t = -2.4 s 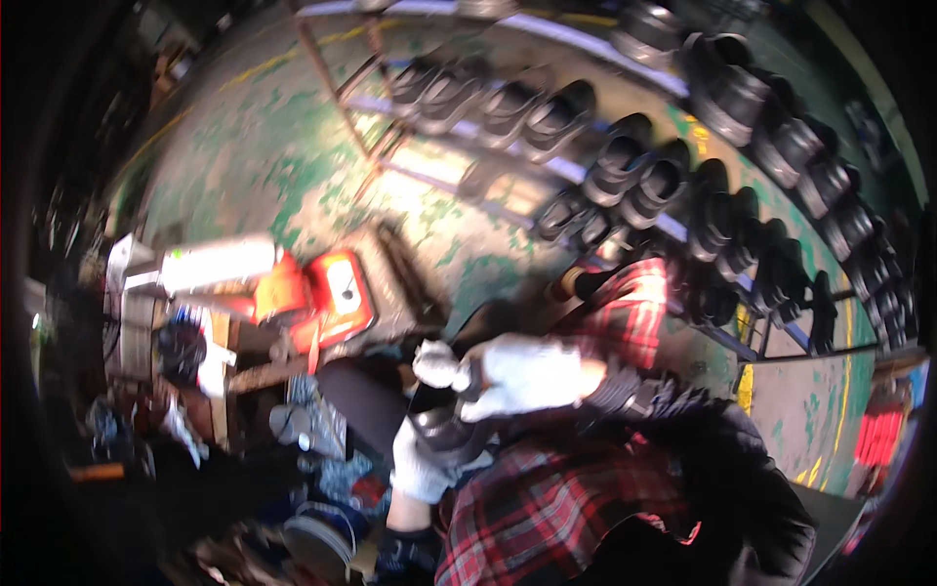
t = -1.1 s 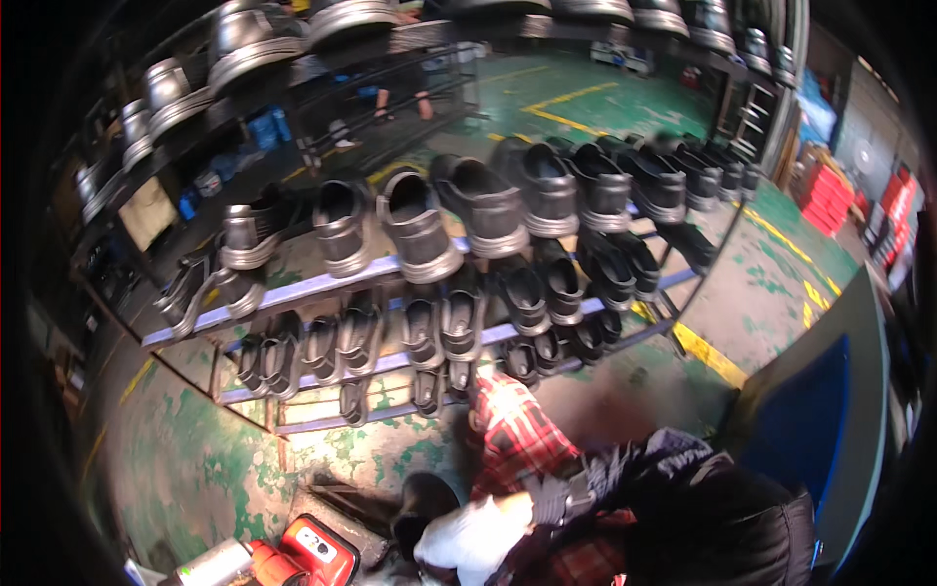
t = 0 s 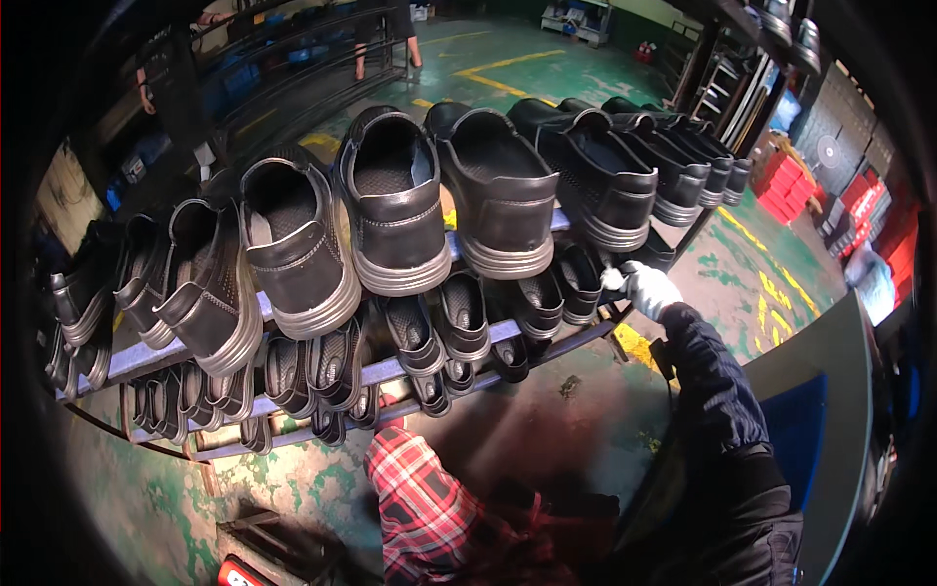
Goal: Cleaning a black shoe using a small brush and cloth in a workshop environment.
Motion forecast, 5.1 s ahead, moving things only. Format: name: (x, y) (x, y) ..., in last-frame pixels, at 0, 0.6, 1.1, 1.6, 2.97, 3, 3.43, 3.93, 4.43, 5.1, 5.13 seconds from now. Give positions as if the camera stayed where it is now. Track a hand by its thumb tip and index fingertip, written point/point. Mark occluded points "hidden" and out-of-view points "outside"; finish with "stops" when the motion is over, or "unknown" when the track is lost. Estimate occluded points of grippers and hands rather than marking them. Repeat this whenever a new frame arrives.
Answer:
black slip-on shoe: hidden (615, 262) (629, 413) (280, 573) outside outside outside outside outside outside outside
small wooden-handled brush bunched with cloth: (616, 278) (640, 266) (677, 351) outside (188, 544) (189, 543) (177, 549) (173, 538) (189, 500) (257, 483) (246, 492)
left hand: outside outside outside outside/(354, 574) unknown
right hand: (629, 283)/(624, 276) (632, 260)/(641, 267) (668, 374)/(675, 380) outside (177, 543)/(182, 545) (179, 543)/(185, 546) (168, 550)/(175, 552) (163, 535)/(170, 536) (170, 497)/(169, 489) (263, 509)/(255, 489) (250, 515)/(247, 496)

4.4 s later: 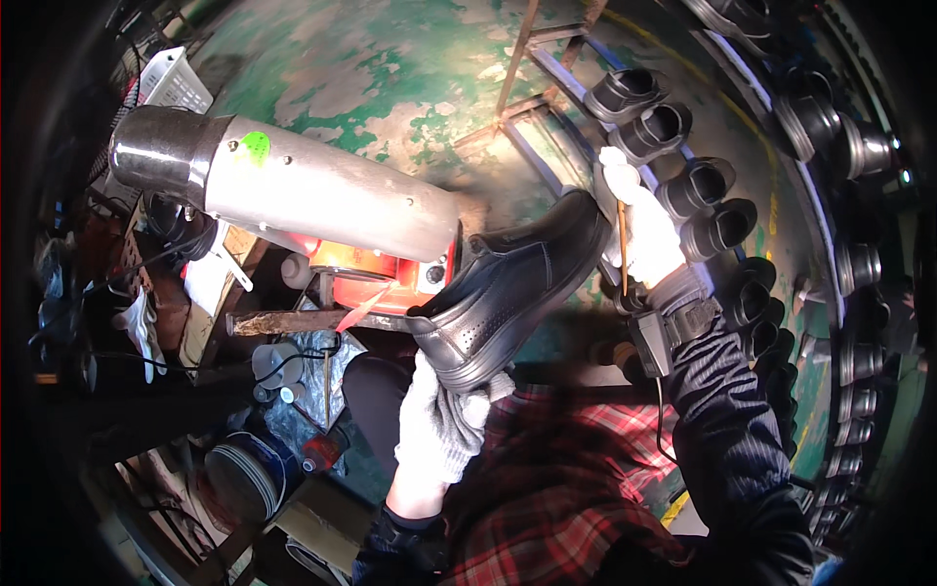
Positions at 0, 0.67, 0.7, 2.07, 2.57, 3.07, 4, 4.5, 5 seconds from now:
black slip-on shoe: (509, 290) (552, 456) (552, 460) (521, 479) (525, 469) (538, 480) (516, 462) (537, 459) (565, 467)
small wooden-handled brush bunched with cloth: (618, 208) (724, 345) (734, 350) (674, 374) (682, 371) (687, 403) (658, 537) (727, 456) (604, 544)
left hand: (414, 353)/(463, 333) (473, 539)/(490, 457) (475, 543)/(490, 461) (458, 563)/(456, 496) (457, 531)/(459, 475) (492, 517)/(500, 461) (444, 471)/(522, 456) (472, 494)/(566, 484) (527, 505)/(512, 470)
right hand: (613, 177)/(598, 161) (697, 350)/(702, 330) (710, 354)/(711, 336) (648, 384)/(646, 371) (665, 373)/(654, 355) (640, 405)/(639, 395) (601, 550)/(596, 532) (704, 462)/(685, 442) (579, 559)/(571, 536)

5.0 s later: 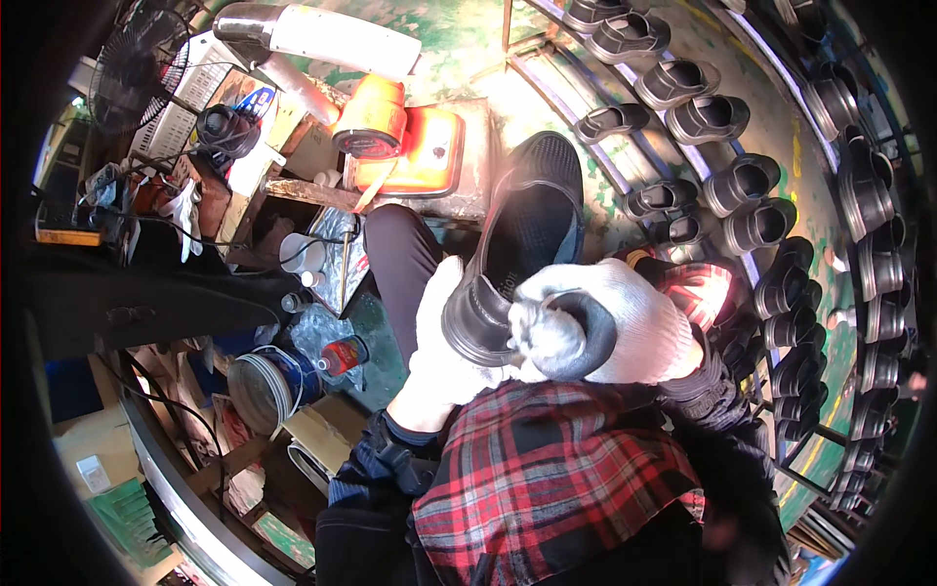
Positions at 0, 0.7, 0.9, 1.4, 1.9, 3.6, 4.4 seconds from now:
black slip-on shoe: (520, 246) (560, 230) (567, 217) (587, 226) (716, 295) hidden hidden
small wooden-handled brush bunched with cloth: (562, 334) (620, 342) (627, 358) (643, 396) (671, 399) (751, 300) outside
left hand: (492, 315)/(483, 285) (501, 309)/(520, 292) (513, 305)/(514, 276) (493, 275)/(522, 268) (628, 262)/(644, 309) (538, 287)/(548, 304) (434, 221)/(471, 215)
right hand: (532, 352)/(520, 313) (578, 373)/(580, 330) (595, 383)/(586, 326) (627, 390)/(606, 351) (692, 403)/(687, 382) (736, 304)/(743, 279) outside

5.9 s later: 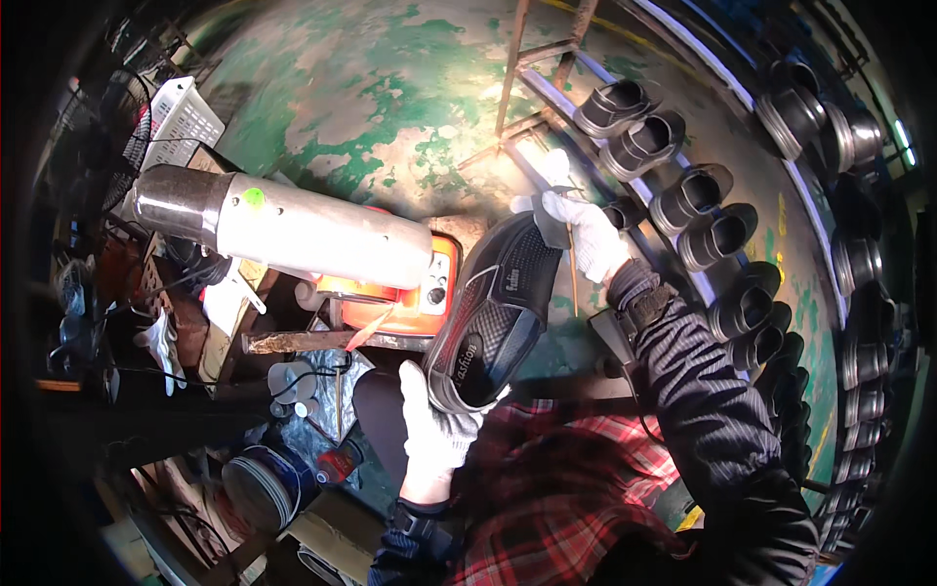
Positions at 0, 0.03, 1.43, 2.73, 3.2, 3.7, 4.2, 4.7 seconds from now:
black slip-on shoe: (493, 312) (490, 310) (455, 310) (517, 519) (523, 506) (526, 508) (516, 498) (507, 490)
small wooden-handled brush bunched with cloth: (558, 212) (554, 209) (542, 208) (563, 451) (519, 518) (524, 511) (586, 392) (566, 396)
left hand: (400, 365)/(452, 337) (399, 368)/(447, 338) (400, 383)/(444, 360) (494, 549)/(490, 485) (498, 557)/(489, 492) (500, 560)/(492, 494) (447, 533)/(463, 489) (469, 551)/(446, 503)
right hand: (551, 192)/(527, 194) (544, 193)/(522, 194) (531, 191)/(517, 189) (561, 484)/(548, 466) (549, 533)/(545, 522) (558, 521)/(558, 512) (579, 394)/(569, 378) (553, 391)/(543, 391)

